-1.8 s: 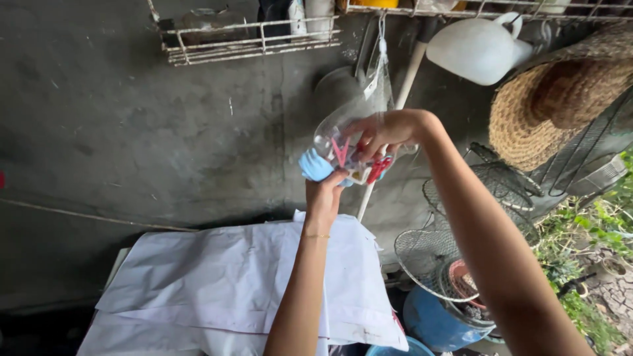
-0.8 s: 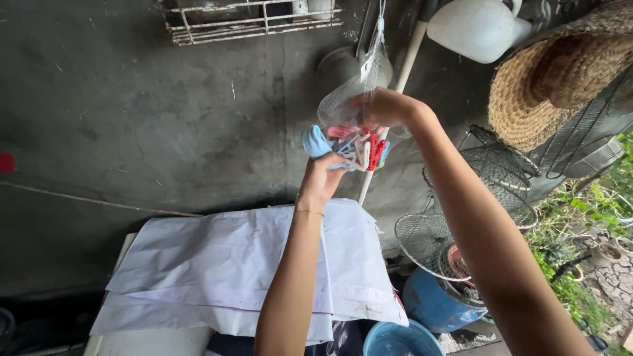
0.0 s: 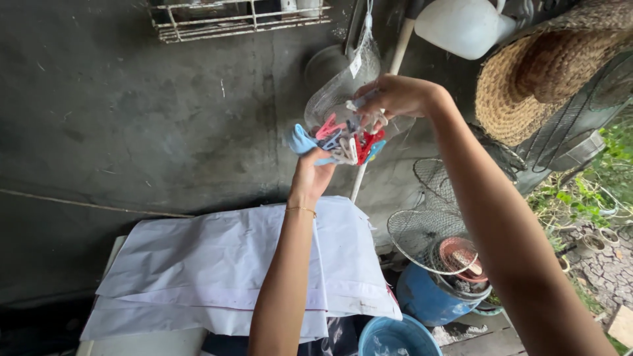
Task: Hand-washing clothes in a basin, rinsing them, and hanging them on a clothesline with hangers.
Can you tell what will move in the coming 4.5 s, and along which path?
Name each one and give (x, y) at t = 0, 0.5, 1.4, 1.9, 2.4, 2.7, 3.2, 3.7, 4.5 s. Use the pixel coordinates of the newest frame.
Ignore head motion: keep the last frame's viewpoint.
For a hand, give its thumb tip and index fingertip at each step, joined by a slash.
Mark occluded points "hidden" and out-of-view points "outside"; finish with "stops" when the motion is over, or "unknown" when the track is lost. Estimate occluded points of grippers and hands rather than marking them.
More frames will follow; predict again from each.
light blue cloth: (303, 140) (311, 159) (318, 156) (348, 111) (350, 136) (504, 330) hidden hidden hidden
mesh bag of clothespins: (345, 119) (351, 122) (350, 107) (362, 103) (377, 93) hidden hidden hidden hidden
white clothespin: (356, 104) hidden hidden hidden (439, 109) outside hidden hidden hidden
left hand: (328, 153)/(330, 121) (331, 158)/(330, 136) (343, 158)/(339, 150) (365, 124)/(360, 115) (381, 143)/(379, 142) (520, 336)/(525, 339) unknown
right hand: (359, 114)/(353, 110) (367, 119)/(377, 118) (369, 73)/(366, 68) (380, 87)/(369, 81) (464, 91)/(457, 102) outside unknown

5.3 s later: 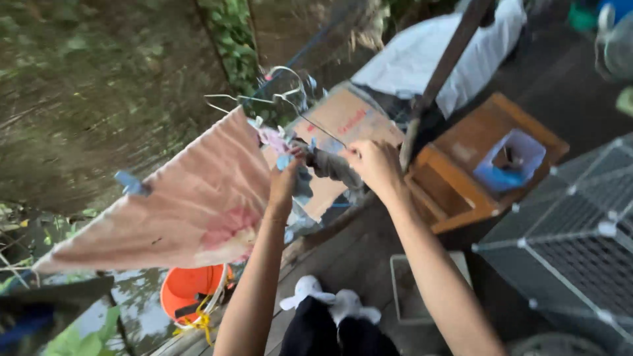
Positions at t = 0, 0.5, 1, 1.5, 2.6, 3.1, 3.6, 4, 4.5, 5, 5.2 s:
light blue cloth: (286, 159) (250, 183) (249, 159) (255, 181) (313, 171) (311, 172) (336, 170) (324, 192) (437, 307) outside outside
white clothespin: hidden hidden hidden hidden hidden (388, 181) (403, 203) (426, 214) outside outside outside
wire hanger with small socks: (315, 150) (283, 159) (275, 168) (285, 168) (309, 164) (315, 169) (323, 165) (344, 169) hidden hidden hidden
left hand: (297, 161)/(299, 153) (251, 166)/(254, 167) (260, 145)/(265, 149) (248, 167)/(254, 174) (325, 160)/(321, 154) (321, 165)/(321, 171) (350, 162)/(348, 167) (340, 181)/(333, 178) (452, 283)/(452, 288) outside outside
right hand: (340, 159)/(349, 157) (359, 124)/(368, 128) (364, 138)/(372, 144) (368, 138)/(375, 143) (366, 139)/(375, 146) (372, 156)/(378, 155) (384, 183)/(388, 181) (407, 193)/(408, 184) outside outside outside

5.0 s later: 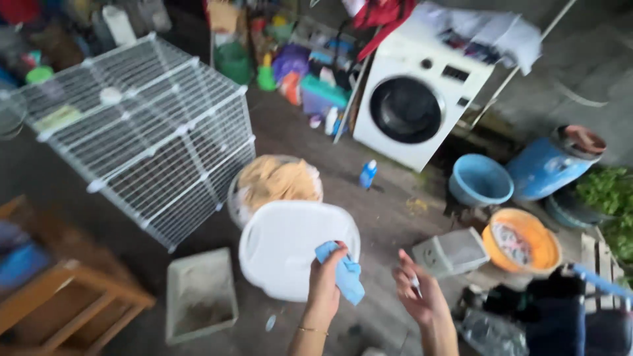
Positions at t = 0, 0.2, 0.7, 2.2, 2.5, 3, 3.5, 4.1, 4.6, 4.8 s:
light blue cloth: (342, 269) (363, 235) (375, 176) (303, 73) (293, 53) (330, 119) (362, 138) (382, 208) (287, 283) (220, 320)
white clothespin: (414, 284) (417, 238) (421, 143) hidden hidden hidden hidden hidden hidden hidden
turquoise plastic hanger: hidden hidden hidden (321, 40) (305, 36) (333, 97) (349, 131) (330, 174) (239, 202) (182, 190)
left hand: (341, 250)/(340, 245) (362, 217)/(359, 214) (372, 162)/(370, 157) (311, 66)/(310, 70) (304, 48)/(302, 51) (333, 106)/(330, 109) (353, 125)/(352, 129) (367, 205)/(369, 208) (268, 267)/(269, 270) (196, 302)/(196, 304)
right hand: (409, 258)/(402, 253) (435, 251)/(423, 249) (413, 141)/(408, 139) (325, 63)/(322, 61) (328, 62)/(324, 61) (347, 129)/(335, 127) (359, 139)/(360, 138) (350, 187)/(353, 184) (261, 245)/(269, 243) (198, 253)/(198, 255)

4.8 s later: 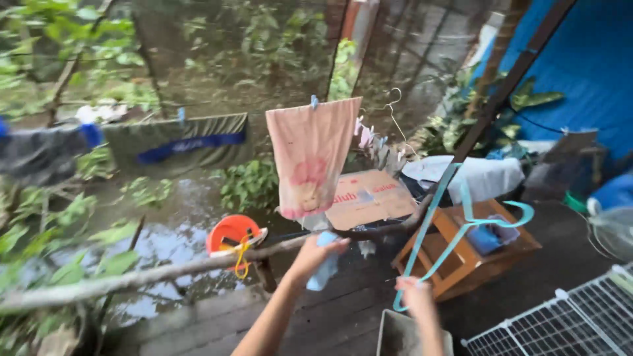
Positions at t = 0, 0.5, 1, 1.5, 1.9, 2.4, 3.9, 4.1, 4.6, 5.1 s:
light blue cloth: (324, 260) (319, 184) (376, 159) (390, 183) (401, 199) (409, 200) (385, 173) (380, 179) (375, 180) (366, 181)
white clothespin: hidden hidden hidden (466, 167) (436, 205) hidden hidden (397, 180) (393, 195) (393, 204)
turquoise plastic hanger: (453, 229) (407, 169) (385, 127) (353, 156) (353, 156) (353, 156) (353, 156) (353, 156) (353, 156) (342, 157)
left hand: (342, 238)/(342, 243) (334, 169)/(341, 171) (390, 147)/(388, 144) (391, 176)/(397, 171) (395, 195)/(404, 184) (398, 187)/(395, 187) (391, 168)/(390, 161) (388, 176)/(387, 169) (376, 172)/(369, 159) (376, 182)/(371, 175)
right hand: (400, 280)/(398, 280) (402, 231)/(408, 242) (401, 182)/(406, 183) (438, 164)/(448, 166) (418, 198)/(418, 201) (422, 205)/(433, 203) (397, 165)/(385, 166) (398, 162)/(392, 166) (392, 168)/(387, 185) (381, 184)/(380, 188)

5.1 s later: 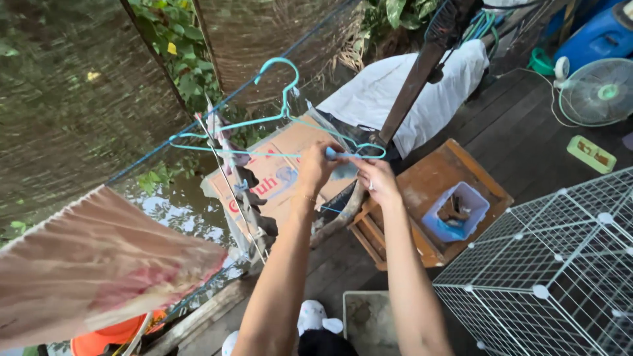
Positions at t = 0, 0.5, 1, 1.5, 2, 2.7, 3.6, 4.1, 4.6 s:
light blue cloth: (334, 156) (344, 158) (351, 170) (351, 170) (348, 175) (341, 169) (343, 159) (331, 166) (338, 170)
white clothespin: (371, 184) (383, 180) (366, 165) (368, 161) (352, 168) (352, 159) stops
white clothespin: hidden (389, 186) (382, 187) (375, 188) (372, 194) (368, 203) (368, 170) hidden hidden
left hand: (346, 158)/(340, 148) (351, 160)/(347, 140) (367, 157)/(362, 163) (360, 154)/(348, 157) (347, 169)/(346, 156) (330, 148)/(347, 148) (342, 167)/(330, 162) (319, 165)/(317, 161) (330, 157)/(329, 156)
right hand: (354, 159)/(354, 163) (381, 161)/(376, 171) (380, 146)/(382, 154) (366, 158)/(371, 159) (359, 167)/(363, 165) (357, 176)/(346, 168) (351, 146)/(350, 151) (338, 145)/(342, 151) (337, 170)/(341, 159)

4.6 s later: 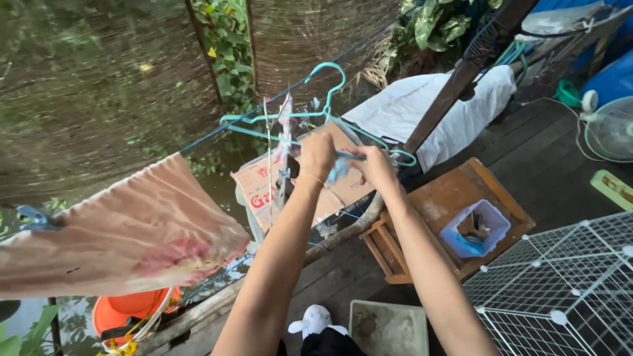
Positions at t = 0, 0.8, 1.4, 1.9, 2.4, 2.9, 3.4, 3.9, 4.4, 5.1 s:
light blue cloth: (342, 165) (363, 163) (360, 170) (359, 162) (347, 164) (348, 162) (355, 165) (340, 166) (336, 174) (343, 163)
white clothespin: hidden hidden hidden hidden (383, 179) (386, 176) (389, 174) (362, 164) (342, 166) hidden
turquoise plastic hanger: (321, 129) (333, 122) (322, 125) (314, 131) (303, 131) (305, 133) (302, 132) (308, 142) (270, 143) (121, 115)
left hand: (333, 152)/(332, 150) (345, 170)/(346, 159) (345, 162)/(344, 160) (353, 160)/(350, 159) (352, 157)/(355, 160) (344, 158)/(347, 161) (332, 159)/(334, 153) (333, 161)/(333, 153) (330, 163)/(331, 158) (327, 161)/(332, 150)
right hand: (343, 165)/(347, 154) (380, 171)/(379, 171) (399, 176)/(397, 171) (378, 158)/(378, 155) (380, 160)/(375, 159) (384, 158)/(379, 153) (386, 158)/(382, 156) (357, 173)/(358, 164) (347, 170)/(347, 160) (343, 143)/(356, 113)

